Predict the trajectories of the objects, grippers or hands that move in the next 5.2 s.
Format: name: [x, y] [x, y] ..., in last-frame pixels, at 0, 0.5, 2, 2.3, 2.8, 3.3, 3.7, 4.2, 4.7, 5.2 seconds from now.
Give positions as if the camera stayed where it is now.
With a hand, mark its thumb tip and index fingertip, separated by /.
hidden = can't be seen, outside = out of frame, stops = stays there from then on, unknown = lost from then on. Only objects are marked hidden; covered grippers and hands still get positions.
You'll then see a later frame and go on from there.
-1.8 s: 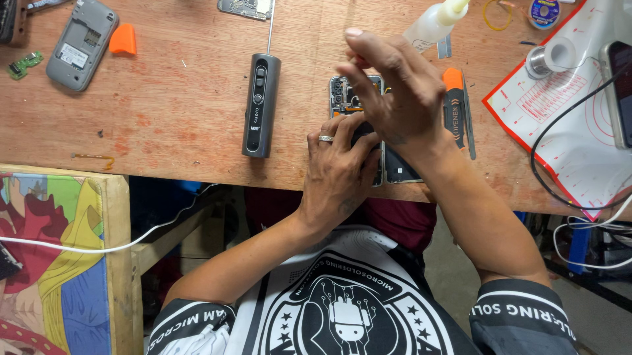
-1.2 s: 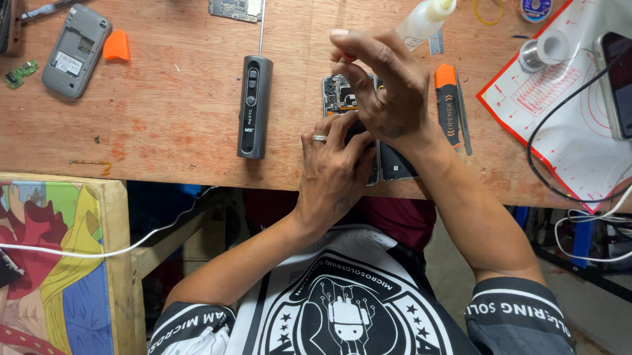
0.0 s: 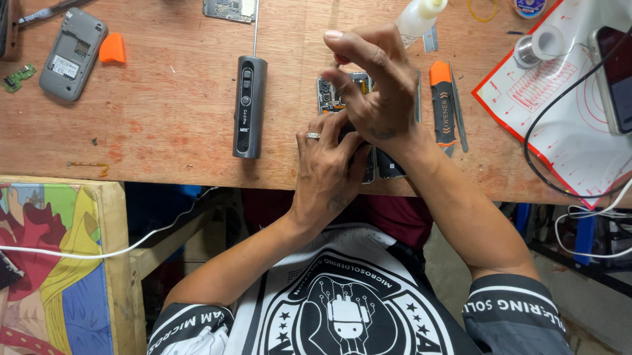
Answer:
red-capped precision screwdriver: [340, 60] [345, 51] hidden hidden hidden outside [597, 134] [416, 103] [372, 64] [368, 64]
left hand: [363, 149]/[366, 131] [336, 120]/[337, 112] [332, 76]/[330, 76] [331, 73]/[329, 76] [331, 74]/[329, 76] [330, 74]/[328, 75] [328, 79]/[328, 78] [317, 79]/[323, 64] [317, 84]/[324, 79] [319, 84]/[325, 77]
right hand: [320, 73]/[331, 34] [331, 62]/[350, 19] [615, 102]/[619, 93] [610, 92]/[613, 83] [629, 90]/outside [628, 118]/outside [569, 122]/[576, 109] [399, 96]/[402, 90] [348, 68]/[376, 52] [342, 69]/[366, 49]

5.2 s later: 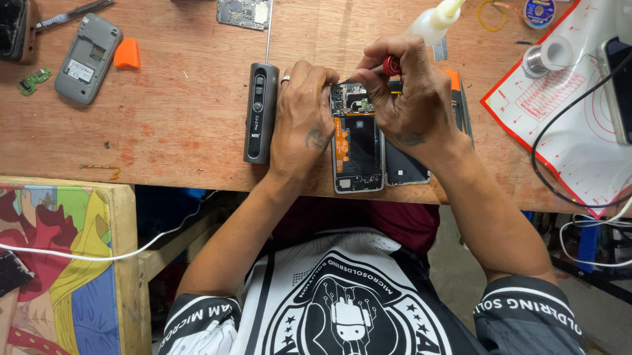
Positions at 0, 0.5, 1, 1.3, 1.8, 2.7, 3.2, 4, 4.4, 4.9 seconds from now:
red-capped precision screwdriver: [380, 69] [369, 70] [358, 66] [363, 69] [378, 66] outside outside outside stops
left hand: [331, 88]/[337, 82] [327, 87]/[335, 79] [329, 84]/[335, 80] [335, 84]/[338, 80] [341, 86]/[342, 83] stops
right hand: [354, 73]/[378, 54] [342, 77]/[365, 47] [342, 78]/[351, 32] [355, 85]/[355, 33] [358, 76]/[383, 19] outside outside outside outside outside

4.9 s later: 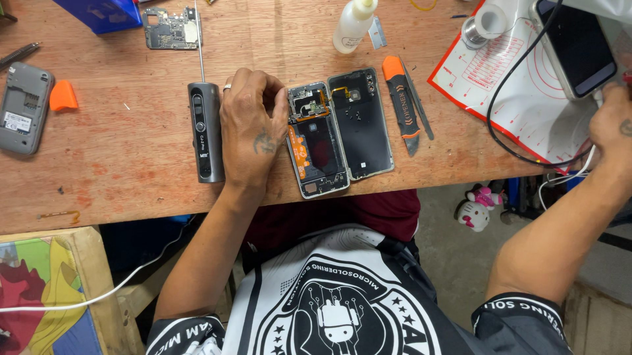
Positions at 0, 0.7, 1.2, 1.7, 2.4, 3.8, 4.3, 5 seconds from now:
red-capped precision screwdriver: [622, 90] [620, 95] [489, 135] [339, 85] [313, 80] [345, 75] [536, 128] hidden
black-screen smartphone in a pale case: [577, 46] [577, 46] [577, 46] [577, 46] [577, 46] [577, 46] [577, 46] [568, 58]
left hand: [285, 92]/[279, 95] [286, 89]/[281, 93] [281, 95]/[281, 95] [273, 99]/[276, 96] [272, 101]/[273, 95] [275, 107]/[279, 92] [269, 108]/[274, 96] [275, 97]/[276, 93]
right hand: [606, 87]/[602, 66] [605, 104]/[584, 102] [511, 124]/[474, 117] [316, 94]/[341, 55] [295, 89]/[307, 49] [319, 83]/[343, 46] [509, 131]/[530, 101] [551, 103]/[573, 83]

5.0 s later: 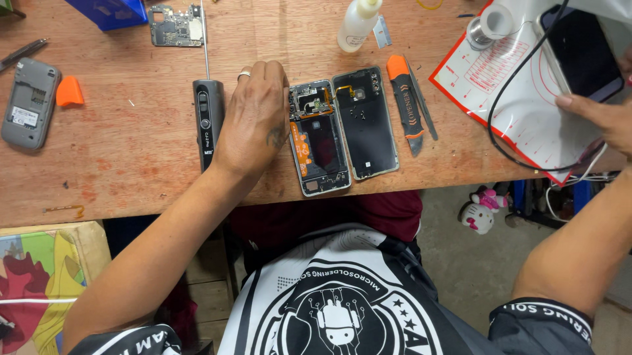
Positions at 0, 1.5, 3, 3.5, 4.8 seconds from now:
red-capped precision screwdriver: hidden [616, 44] [365, 111] [322, 64] [323, 66]
black-screen smartphone in a pale case: [583, 56] [577, 60] [562, 64] stops
left hand: [277, 97]/[278, 92] [282, 88]/[278, 90] [284, 95]/[280, 92] [267, 106]/[270, 91] [285, 94]/[280, 93]
right hand: [563, 103]/[587, 82] [604, 48]/[591, 27] [335, 112]/[336, 111] [296, 82]/[319, 27] [299, 76]/[325, 20]

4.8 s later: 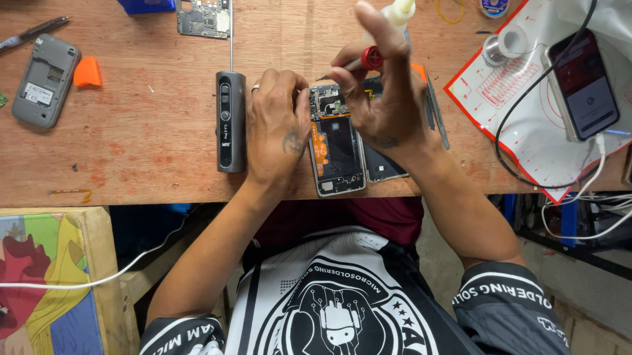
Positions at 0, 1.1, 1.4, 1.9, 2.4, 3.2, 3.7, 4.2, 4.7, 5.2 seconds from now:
red-capped precision screwdriver: [355, 65] [372, 71] [372, 69] [370, 69] [368, 69] [366, 69] [594, 135] [622, 78] [624, 70] [615, 89]
left hand: [307, 90]/[302, 89] [309, 94]/[304, 83] [311, 96]/[302, 87] [315, 92]/[304, 89] [312, 98]/[302, 87] [303, 103]/[304, 88] [307, 98]/[299, 87] stops
right hand: [329, 73]/[366, 20] [343, 77]/[390, 27] [340, 75]/[386, 24] [341, 77]/[385, 27] [341, 75]/[383, 27] [338, 77]/[378, 27] [561, 130]/[564, 111] [615, 82]/[610, 61] [616, 72]/[605, 55] [612, 86]/[605, 67]

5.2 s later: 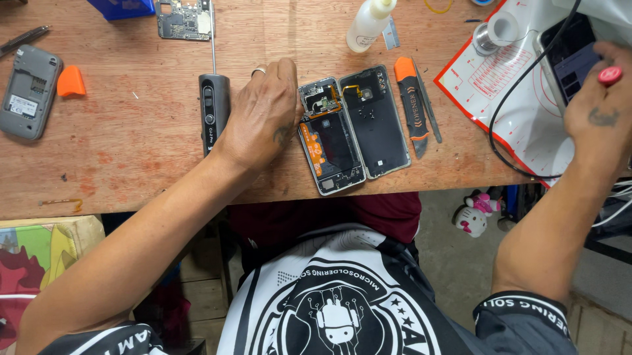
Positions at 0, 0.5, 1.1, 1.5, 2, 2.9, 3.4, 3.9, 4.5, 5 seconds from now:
red-capped precision screwdriver: [609, 76] [473, 150] [335, 99] [323, 84] [286, 79] [331, 94] [381, 88] [325, 103] [309, 104] [306, 106]
left hand: [296, 98]/[287, 88] [279, 111]/[286, 90] [273, 116]/[284, 95] [284, 88]/[274, 84] [227, 58]/[225, 64] [231, 107]/[236, 112] [292, 151]/[292, 134] [319, 165]/[301, 138] stops
right hand: [606, 74]/[598, 54] [458, 123]/[450, 102] [343, 99]/[324, 80] [327, 91]/[314, 83] [283, 87]/[278, 77] [335, 106]/[342, 93] [377, 93]/[376, 93] [318, 104]/[319, 90] [300, 113]/[302, 80] [295, 116]/[294, 80]

